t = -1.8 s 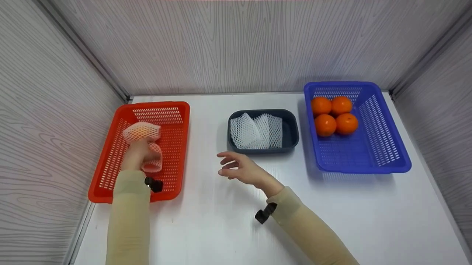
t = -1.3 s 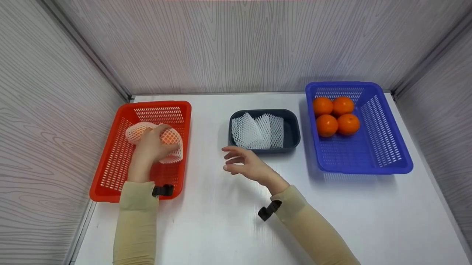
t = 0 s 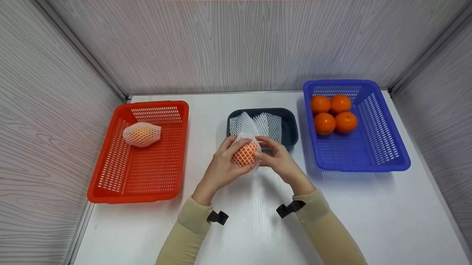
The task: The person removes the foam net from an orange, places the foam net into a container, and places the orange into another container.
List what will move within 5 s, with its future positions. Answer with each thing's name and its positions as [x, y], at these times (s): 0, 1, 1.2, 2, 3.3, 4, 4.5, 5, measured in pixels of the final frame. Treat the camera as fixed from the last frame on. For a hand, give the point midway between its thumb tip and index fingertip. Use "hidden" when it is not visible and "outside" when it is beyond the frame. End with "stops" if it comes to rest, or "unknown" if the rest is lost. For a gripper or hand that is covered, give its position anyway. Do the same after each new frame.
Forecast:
orange: [245, 154] [263, 169] [262, 170] [261, 174] stops
white foam net: [247, 152] [262, 168] stops
left hand: [250, 149] [253, 157] stops
right hand: [250, 142] [262, 160] [262, 161] [262, 164] [262, 163] [259, 158] stops

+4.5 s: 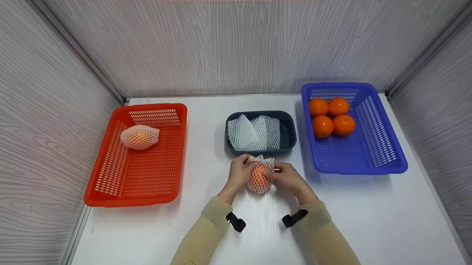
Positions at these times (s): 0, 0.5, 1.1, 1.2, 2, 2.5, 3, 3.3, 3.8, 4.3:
white foam net: [260, 174] [259, 173] [259, 173] [259, 172] [258, 170] [262, 172] [261, 170] [261, 171] [259, 166] [257, 164]

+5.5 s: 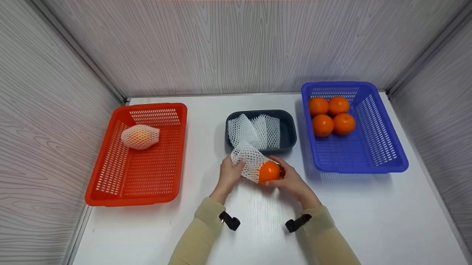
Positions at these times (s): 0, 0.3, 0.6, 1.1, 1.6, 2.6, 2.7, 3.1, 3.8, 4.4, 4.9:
orange: [269, 173] [270, 174] [270, 174] [269, 175] [270, 175] [270, 174] [270, 174] [271, 173] [287, 157] [322, 139] [338, 127]
white foam net: [250, 160] [246, 157] [246, 151] [255, 142] [265, 133] [279, 129] stops
left hand: [240, 153] [236, 149] [235, 142] [240, 135] [252, 126] [268, 127] [267, 126] [265, 122] [263, 127] [284, 139] [301, 149]
right hand: [265, 165] [266, 168] [267, 169] [266, 169] [267, 169] [267, 169] [267, 169] [267, 167] [284, 150] [319, 132] [334, 119]

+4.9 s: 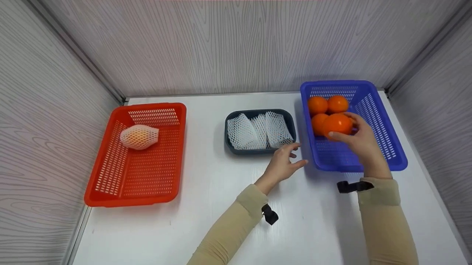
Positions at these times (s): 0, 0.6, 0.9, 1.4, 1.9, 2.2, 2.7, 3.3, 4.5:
orange: [338, 127] [335, 129] [332, 134] [332, 144] [327, 148] stops
left hand: [301, 149] [313, 154] [313, 155] [313, 155] [313, 155] [313, 154] [309, 156] [277, 149] [189, 130]
right hand: [333, 118] [331, 119] [328, 124] [324, 138] [323, 140] [323, 137] [323, 123] [298, 122] [240, 149]

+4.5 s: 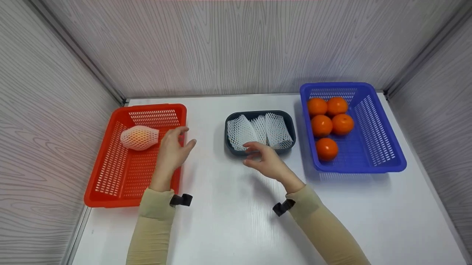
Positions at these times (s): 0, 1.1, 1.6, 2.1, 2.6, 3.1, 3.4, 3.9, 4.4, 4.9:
orange: [138, 138] [139, 136] [144, 140] [147, 146] [146, 152] [153, 138] [161, 132] [185, 130] [210, 137] [230, 147]
white foam net: [139, 138] [143, 135] [149, 139] [153, 145] [151, 149] [157, 134] [165, 129] [186, 128] [211, 134] [232, 144]
left hand: [189, 131] [149, 130] [144, 134] [143, 139] [147, 148] [154, 133] [161, 128] [184, 125] [209, 129] [229, 139]
right hand: [240, 150] [202, 173] [200, 176] [194, 178] [191, 177] [195, 167] [200, 162] [211, 149] [227, 137] [240, 138]

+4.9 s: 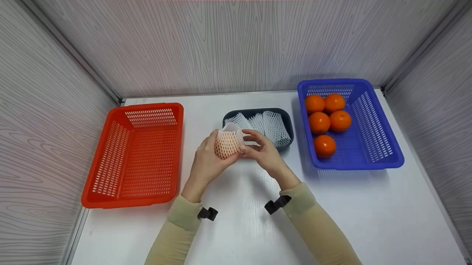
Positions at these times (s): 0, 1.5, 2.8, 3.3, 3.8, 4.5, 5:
orange: [228, 146] [258, 174] stops
white foam net: [229, 142] [258, 171] stops
left hand: [227, 138] [254, 165] [253, 156] [250, 164] [253, 158] [255, 163] [249, 161]
right hand: [238, 136] [262, 162] stops

